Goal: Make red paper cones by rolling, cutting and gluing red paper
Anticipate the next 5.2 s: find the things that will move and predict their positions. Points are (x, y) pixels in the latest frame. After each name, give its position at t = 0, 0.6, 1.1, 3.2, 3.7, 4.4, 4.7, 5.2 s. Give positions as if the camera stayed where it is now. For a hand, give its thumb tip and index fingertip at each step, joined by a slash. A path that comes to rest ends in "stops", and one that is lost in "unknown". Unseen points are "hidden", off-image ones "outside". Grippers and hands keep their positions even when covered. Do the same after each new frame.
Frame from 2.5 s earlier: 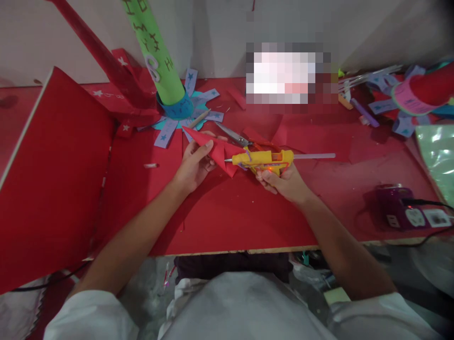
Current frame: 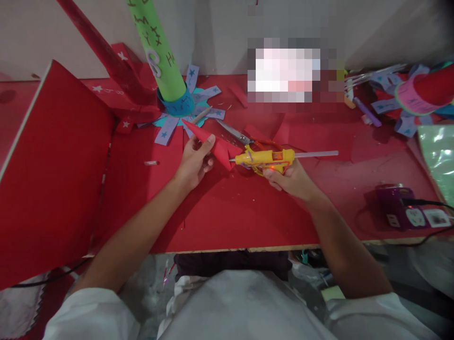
red paper cone: (217, 147) (216, 146) (215, 145) (219, 148) (220, 147) (226, 149) (226, 149) (230, 151)
yellow hot glue gun: (267, 159) (267, 159) (266, 160) (329, 169) stops
left hand: (218, 134)/(207, 141) (217, 134)/(205, 141) (213, 131)/(203, 140) (217, 137)/(211, 138) (218, 140)/(214, 135) (226, 145)/(220, 138) (228, 147)/(223, 138) (236, 154)/(229, 140)

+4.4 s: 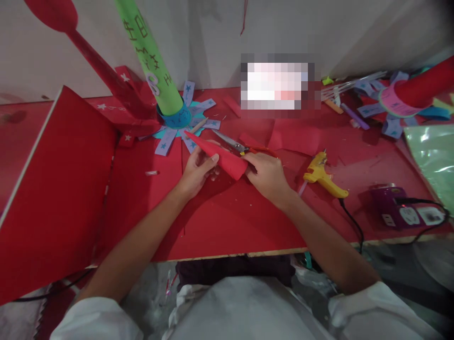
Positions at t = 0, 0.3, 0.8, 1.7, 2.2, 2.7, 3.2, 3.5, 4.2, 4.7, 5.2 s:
red paper cone: (222, 158) (222, 157) (226, 159) (230, 157) (233, 152) (241, 148) (235, 153) stops
left hand: (221, 155)/(216, 148) (223, 156)/(219, 147) (231, 163)/(225, 149) (231, 170)/(216, 133) (233, 173)/(224, 140) (235, 175)/(228, 139) (232, 172)/(227, 141) (234, 176)/(227, 141) stops

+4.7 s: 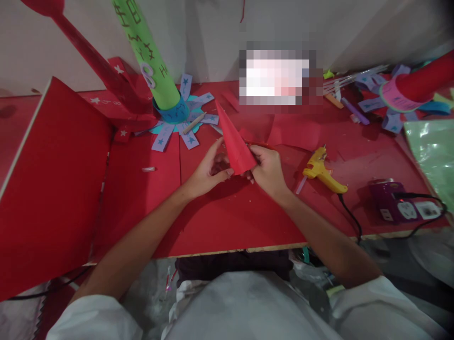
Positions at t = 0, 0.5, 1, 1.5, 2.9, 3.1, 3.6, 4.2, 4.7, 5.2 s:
red paper cone: (236, 146) (236, 146) (233, 150) (225, 155) (229, 159) (229, 158) (230, 158) (230, 156) (239, 151) (241, 149)
left hand: (235, 173)/(229, 136) (235, 174)/(228, 136) (221, 153)/(227, 140) (225, 154)/(219, 143) (219, 150)/(224, 141) (220, 150)/(227, 143) (223, 155)/(228, 143) (214, 145)/(222, 142) (202, 148)/(200, 138) (213, 149)/(205, 140)
right hand: (245, 162)/(243, 164) (247, 162)/(243, 164) (248, 159)/(241, 157) (246, 158)/(237, 155) (242, 162)/(228, 156) (239, 165)/(229, 162) (240, 164)/(232, 161) (241, 162)/(232, 160) (253, 156)/(240, 151) (256, 153)/(244, 148)

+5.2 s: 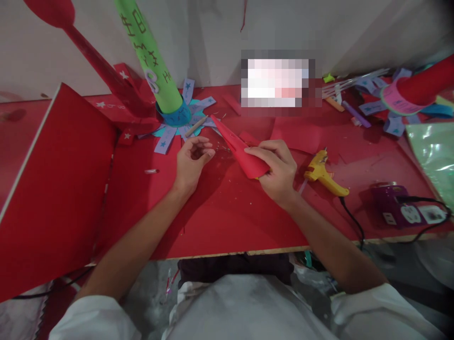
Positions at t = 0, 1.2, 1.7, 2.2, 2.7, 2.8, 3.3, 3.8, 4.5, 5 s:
red paper cone: (242, 152) (225, 164) (225, 164) (227, 166) (225, 164) (226, 163) stops
yellow hot glue gun: (320, 171) (320, 171) (326, 170) (383, 159) (271, 187) (259, 188) (248, 184) stops
left hand: (214, 152)/(206, 143) (208, 141)/(207, 147) (208, 142)/(208, 147) (210, 143)/(208, 150) stops
right hand: (257, 155)/(244, 151) (327, 181)/(331, 165) (326, 186)/(328, 171) (358, 166)/(341, 175) (265, 196)/(263, 189) (257, 198)/(254, 190) (249, 191)/(247, 188) (249, 191)/(252, 192) stops

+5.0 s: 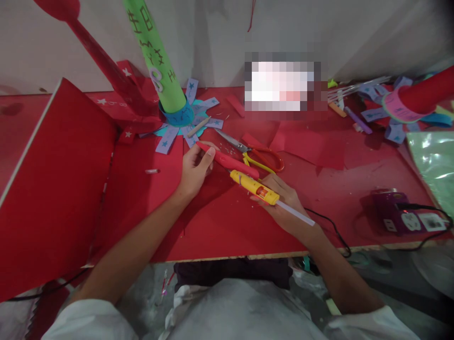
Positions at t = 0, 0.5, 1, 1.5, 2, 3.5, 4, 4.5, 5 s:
yellow hot glue gun: (255, 188) (259, 196) (317, 201) (364, 172) stops
left hand: (215, 148)/(215, 151) (214, 145)/(212, 150) (213, 145)/(210, 150) (212, 144)/(206, 153) (211, 143)/(207, 152) (203, 139)/(202, 149) (204, 139)/(202, 150) (202, 139)/(201, 149) (226, 158)/(222, 147)
right hand: (252, 196)/(254, 195) (257, 203)/(256, 194) (299, 202)/(306, 194) (353, 188)/(366, 172) (320, 164)/(308, 156) (292, 134)/(283, 156) (285, 135)/(280, 157) (243, 171)/(236, 154) (248, 168)/(233, 146)

